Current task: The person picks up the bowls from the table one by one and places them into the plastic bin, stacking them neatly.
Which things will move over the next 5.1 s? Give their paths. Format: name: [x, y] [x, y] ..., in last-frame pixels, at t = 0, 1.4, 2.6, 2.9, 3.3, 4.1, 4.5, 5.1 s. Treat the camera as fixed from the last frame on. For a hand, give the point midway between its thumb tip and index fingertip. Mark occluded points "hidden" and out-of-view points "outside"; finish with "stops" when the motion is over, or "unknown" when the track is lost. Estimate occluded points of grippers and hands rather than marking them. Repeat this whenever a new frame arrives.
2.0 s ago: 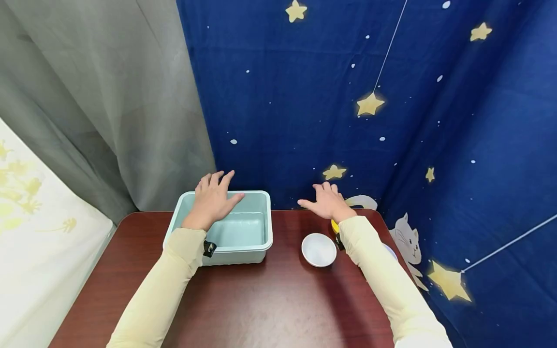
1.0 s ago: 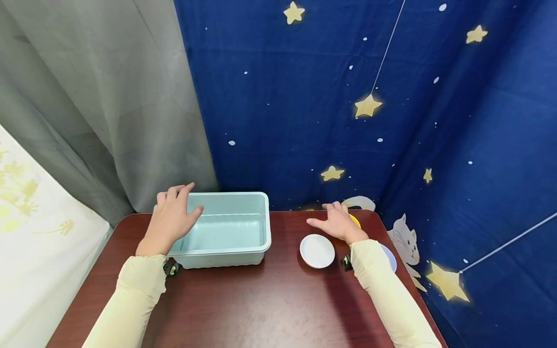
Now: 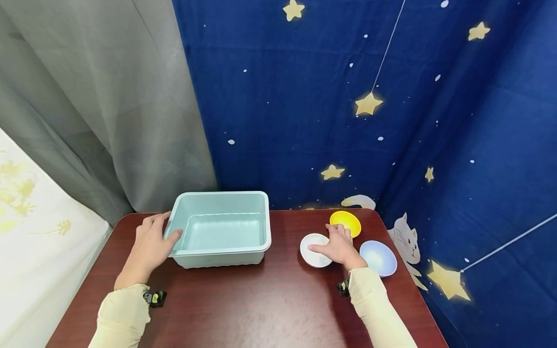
white bowl: [315, 250] [315, 249] [315, 249] [315, 245] [317, 236] [314, 224] [304, 209] [285, 201]
pale teal plastic bin: [218, 229] [218, 229] [218, 229] [218, 229] [218, 228] [227, 231] [230, 233] [233, 233]
left hand: [168, 221] [164, 224] [166, 219] [168, 220] [169, 219] [178, 221] [180, 223] [183, 223]
right hand: [313, 237] [308, 249] [309, 248] [310, 244] [311, 236] [309, 222] [298, 208] [279, 200]

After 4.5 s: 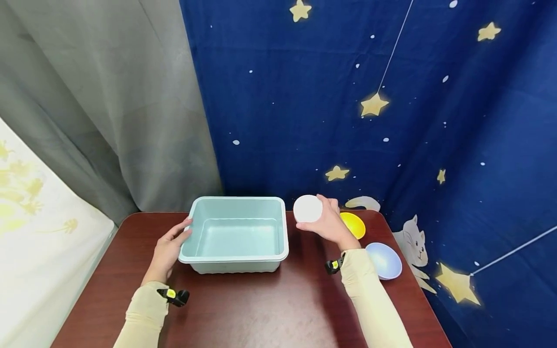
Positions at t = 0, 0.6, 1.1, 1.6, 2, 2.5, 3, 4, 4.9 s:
white bowl: [309, 211] [290, 202] [275, 199] [264, 200] [259, 200] [250, 203] [242, 217] [236, 224] [235, 225]
right hand: [303, 210] [284, 201] [269, 199] [258, 200] [253, 199] [243, 203] [236, 217] [229, 225] [228, 226]

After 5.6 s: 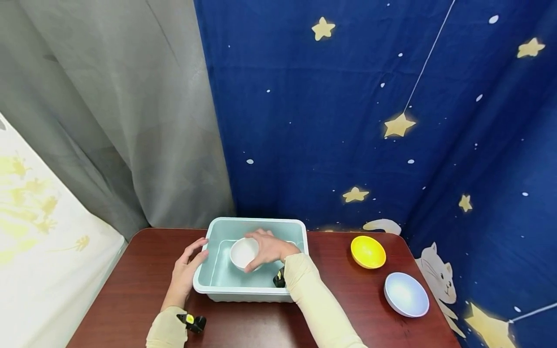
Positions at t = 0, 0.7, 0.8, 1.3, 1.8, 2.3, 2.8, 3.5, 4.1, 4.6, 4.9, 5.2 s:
right hand: [240, 255] [242, 261] [242, 262] [245, 262] [246, 262] [247, 262] [247, 260] [246, 250] [249, 238] [261, 227] [271, 225] [281, 226]

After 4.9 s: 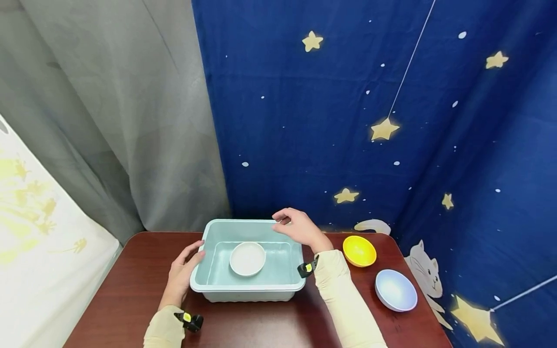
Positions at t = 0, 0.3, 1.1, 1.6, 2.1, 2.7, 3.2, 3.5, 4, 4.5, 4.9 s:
right hand: [267, 224] [276, 225] [318, 233] [343, 234] [363, 247] [374, 260] [383, 267] [382, 271] [384, 277] [385, 282] [385, 282]

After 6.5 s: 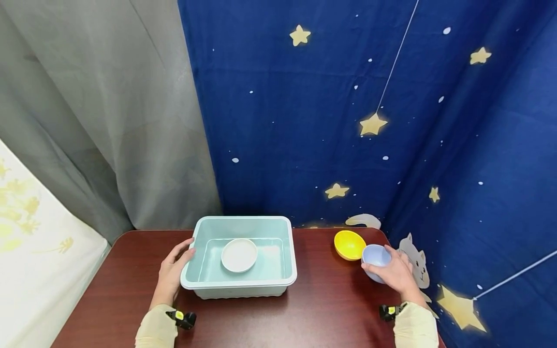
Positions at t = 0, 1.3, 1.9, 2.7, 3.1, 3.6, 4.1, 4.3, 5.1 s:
light blue bowl: [379, 262] [350, 239] [338, 234] [320, 226] [317, 225] [305, 221] [289, 217] [282, 217] [270, 221]
right hand: [371, 256] [343, 234] [329, 230] [312, 222] [309, 220] [297, 216] [281, 214] [274, 214] [262, 220]

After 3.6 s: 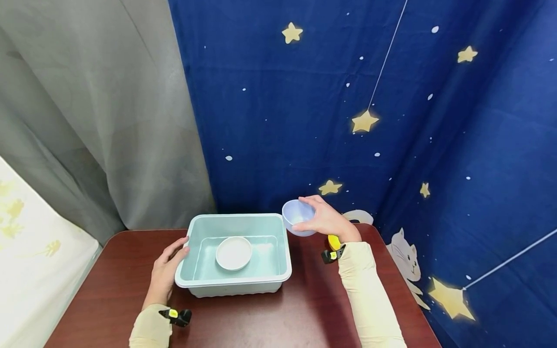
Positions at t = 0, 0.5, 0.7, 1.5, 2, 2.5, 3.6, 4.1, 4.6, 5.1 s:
light blue bowl: [299, 217] [283, 214] [277, 214] [265, 219] [259, 220] [251, 225] [240, 235] [238, 236] [236, 239] [235, 244]
right hand: [291, 213] [275, 211] [268, 211] [257, 217] [252, 219] [244, 223] [232, 234] [231, 236] [228, 240] [227, 243]

